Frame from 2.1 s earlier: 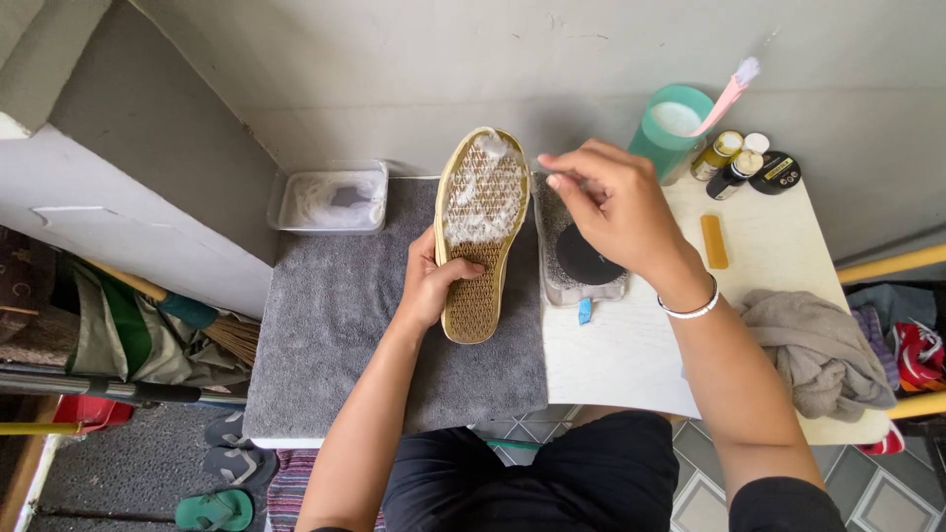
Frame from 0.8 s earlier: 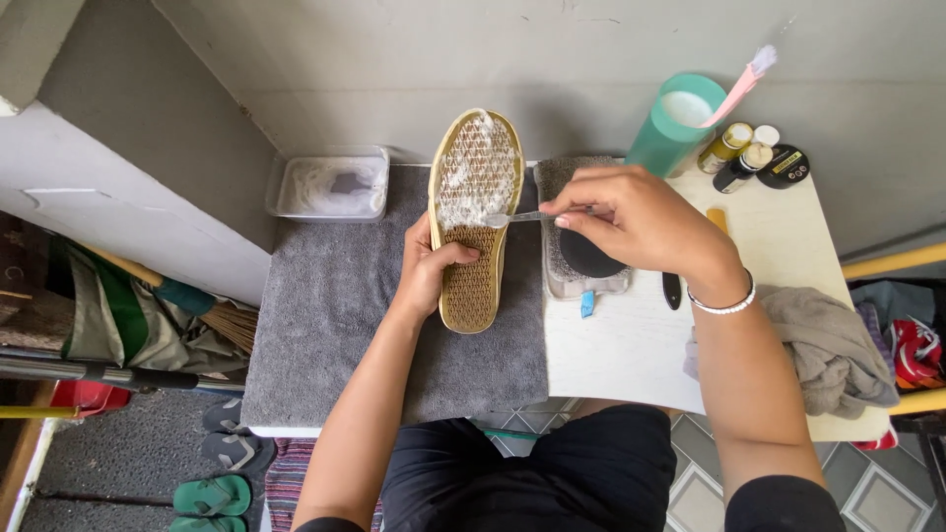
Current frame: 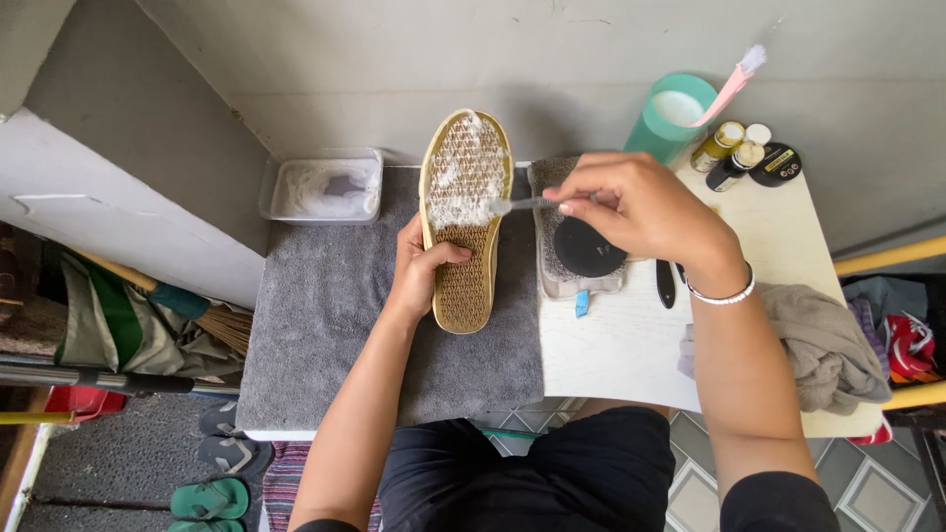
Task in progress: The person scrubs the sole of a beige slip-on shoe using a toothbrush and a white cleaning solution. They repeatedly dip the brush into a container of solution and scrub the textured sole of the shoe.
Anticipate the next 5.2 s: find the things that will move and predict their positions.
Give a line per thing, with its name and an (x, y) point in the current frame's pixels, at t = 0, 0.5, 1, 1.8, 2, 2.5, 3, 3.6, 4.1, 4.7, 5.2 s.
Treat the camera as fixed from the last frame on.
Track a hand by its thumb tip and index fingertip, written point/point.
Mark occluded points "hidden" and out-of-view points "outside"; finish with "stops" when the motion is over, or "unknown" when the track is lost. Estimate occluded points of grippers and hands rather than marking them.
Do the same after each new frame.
clear toothbrush: (544, 202) (543, 212) (548, 182) (531, 175) (534, 172) (517, 200) (524, 170) (523, 170) (516, 201) (514, 181) (511, 170)
right hand: (568, 207)/(559, 215) (567, 216)/(557, 220) (570, 188)/(561, 190) (554, 181)/(542, 184) (552, 176)/(544, 182) (545, 203)/(534, 211) (549, 182)/(540, 187) (549, 180)/(537, 183) (538, 206)/(530, 212) (535, 196)/(525, 200) (531, 181)/(519, 183)

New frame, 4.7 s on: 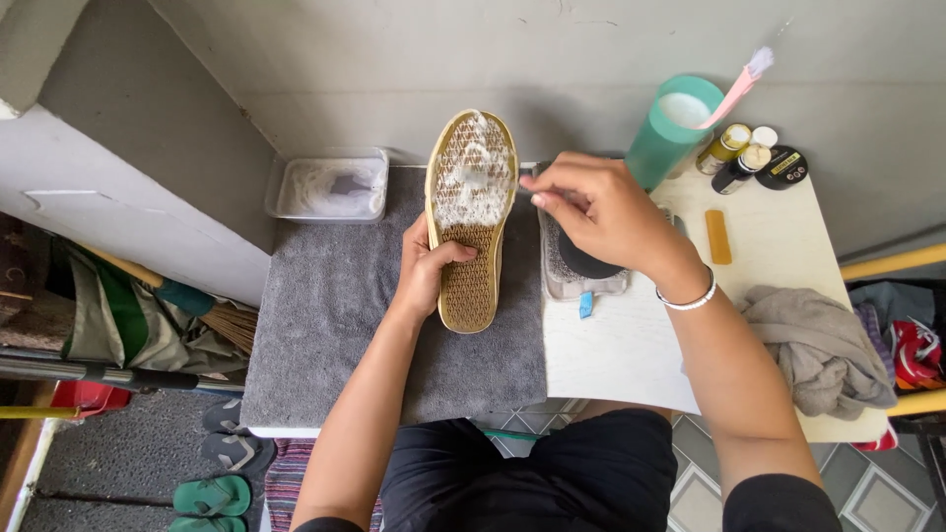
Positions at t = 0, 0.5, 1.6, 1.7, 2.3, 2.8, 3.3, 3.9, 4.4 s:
clear toothbrush: (517, 182) (515, 170) (490, 217) (501, 178) (499, 216) (504, 214) (524, 192) (531, 181) (526, 206)
right hand: (538, 196)/(528, 200) (534, 181)/(522, 183) (512, 212)/(496, 222) (524, 191)/(511, 191) (524, 216)/(508, 218) (530, 212)/(512, 216) (552, 197)/(534, 191) (558, 188)/(538, 179) (555, 207)/(536, 203)

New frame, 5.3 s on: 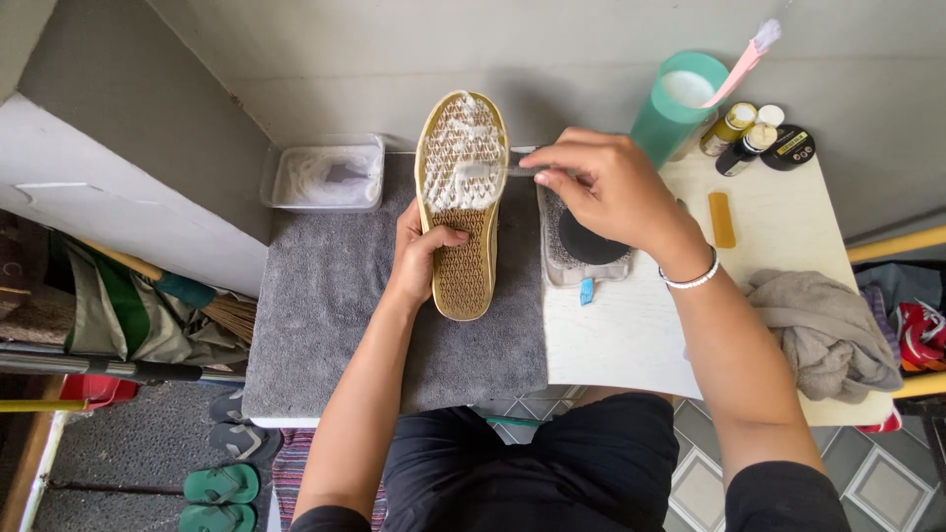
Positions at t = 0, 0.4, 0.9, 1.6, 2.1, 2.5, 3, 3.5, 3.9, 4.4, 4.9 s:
clear toothbrush: (517, 171) (514, 159) (519, 151) (506, 144) (500, 196) (499, 188) (521, 137) (525, 142) (526, 137) (552, 123) (552, 133)
left hand: (459, 234)/(455, 193) (461, 237)/(457, 193) (464, 240)/(462, 198) (466, 240)/(464, 197) (474, 244)/(473, 201) (479, 248)/(478, 206) (469, 244)/(468, 204) (471, 245)/(469, 205) (469, 247)/(468, 207) (467, 245)/(467, 203) (465, 243)/(462, 203)
right hand: (541, 172)/(524, 168) (540, 168)/(521, 162) (549, 160)/(528, 150) (535, 159)/(514, 148) (527, 192)/(502, 188) (527, 192)/(503, 184) (546, 147)/(525, 135) (545, 158)/(526, 145) (552, 148)/(531, 137) (575, 134)/(560, 118) (581, 145)/(556, 134)

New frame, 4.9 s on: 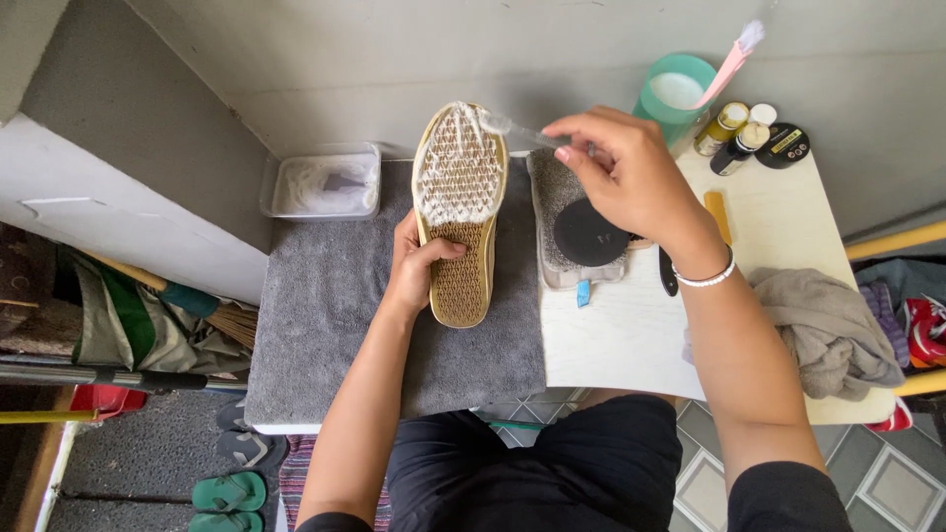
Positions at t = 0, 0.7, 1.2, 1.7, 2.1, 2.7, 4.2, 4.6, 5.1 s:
beige slip-on shoe: (460, 214) (477, 213) (472, 214) (469, 213) (469, 213) (465, 215) (481, 219) (476, 218) (472, 216)
clear toothbrush: (540, 137) (524, 141) (509, 152) (496, 171) (505, 169) (539, 155) (515, 154) (546, 132) (522, 134)
left hand: (459, 247)/(455, 208) (477, 248)/(464, 196) (475, 249)/(462, 197) (469, 246)/(462, 203) (467, 247)/(465, 211) (461, 250)/(459, 210) (481, 260)/(480, 219) (477, 254)/(474, 214) (472, 251)/(471, 214)
right hand: (568, 148)/(543, 138) (548, 163)/(532, 147) (529, 170)/(518, 170) (518, 179)/(508, 184) (533, 175)/(522, 180) (569, 162)/(559, 165) (540, 169)/(529, 165) (569, 151)/(556, 139) (546, 150)/(534, 143)

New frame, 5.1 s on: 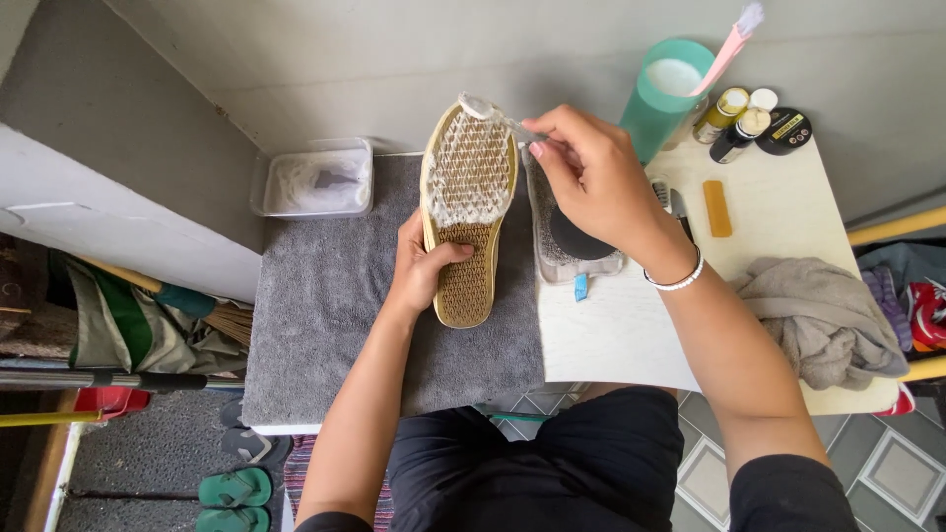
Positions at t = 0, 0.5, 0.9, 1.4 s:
clear toothbrush: (516, 126) (521, 135) (538, 118) (527, 141)
right hand: (541, 143)/(528, 135) (543, 149)/(534, 149) (558, 135)/(548, 128) (555, 152)/(540, 147)

